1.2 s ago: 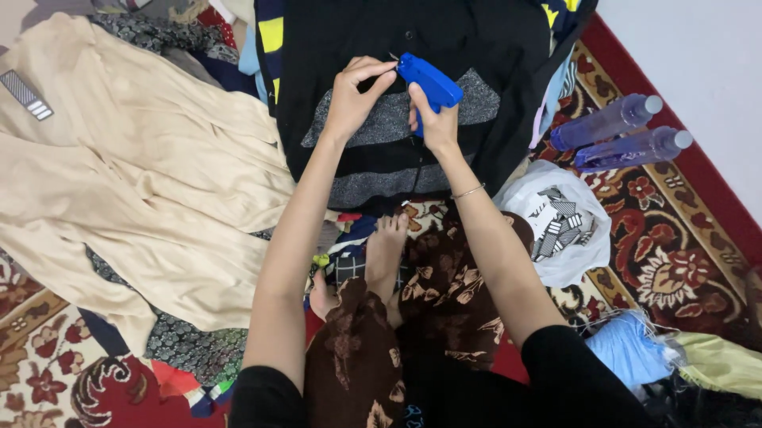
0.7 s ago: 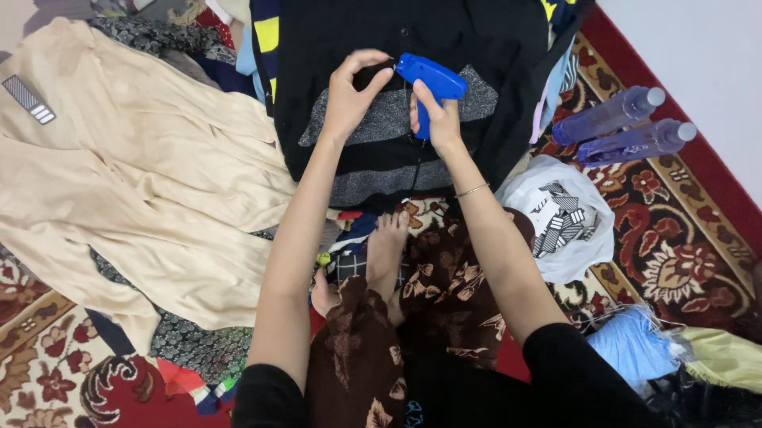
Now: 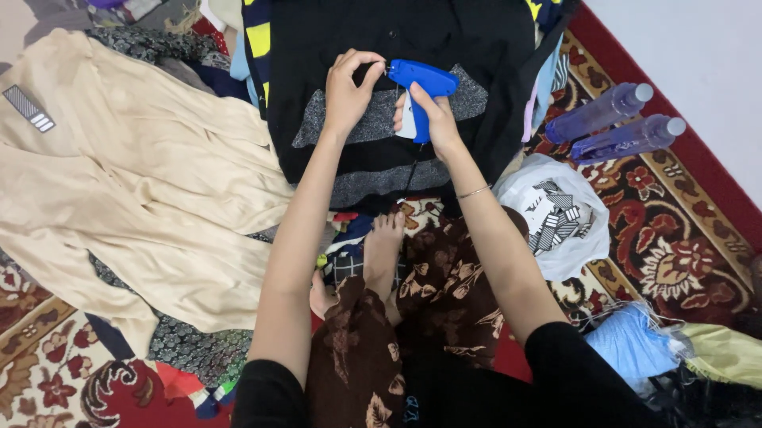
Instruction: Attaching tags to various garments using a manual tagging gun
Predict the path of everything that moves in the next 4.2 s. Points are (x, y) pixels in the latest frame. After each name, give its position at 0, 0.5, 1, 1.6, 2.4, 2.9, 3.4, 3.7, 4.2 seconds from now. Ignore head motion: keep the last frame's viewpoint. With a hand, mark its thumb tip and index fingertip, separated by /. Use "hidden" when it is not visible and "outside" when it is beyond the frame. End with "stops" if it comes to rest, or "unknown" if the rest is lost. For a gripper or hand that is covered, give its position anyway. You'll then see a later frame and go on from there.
blue tagging gun: (420, 87) (430, 95) (429, 95) (439, 94) (453, 108) (615, 214) (593, 259) (583, 264) (576, 261)
left hand: (381, 63)/(385, 62) (379, 60)/(381, 62) (378, 60)/(380, 65) (377, 60)/(381, 65) (385, 64)/(381, 42) (506, 120)/(522, 109) (555, 229)/(558, 226) (544, 233)/(552, 220) (550, 236)/(553, 230)
right hand: (411, 85)/(397, 105) (421, 93)/(403, 107) (425, 90)/(402, 109) (439, 88)/(411, 108) (439, 111)/(425, 110) (598, 210)/(585, 206) (581, 243)/(573, 246) (572, 254)/(560, 252) (567, 251)/(554, 249)

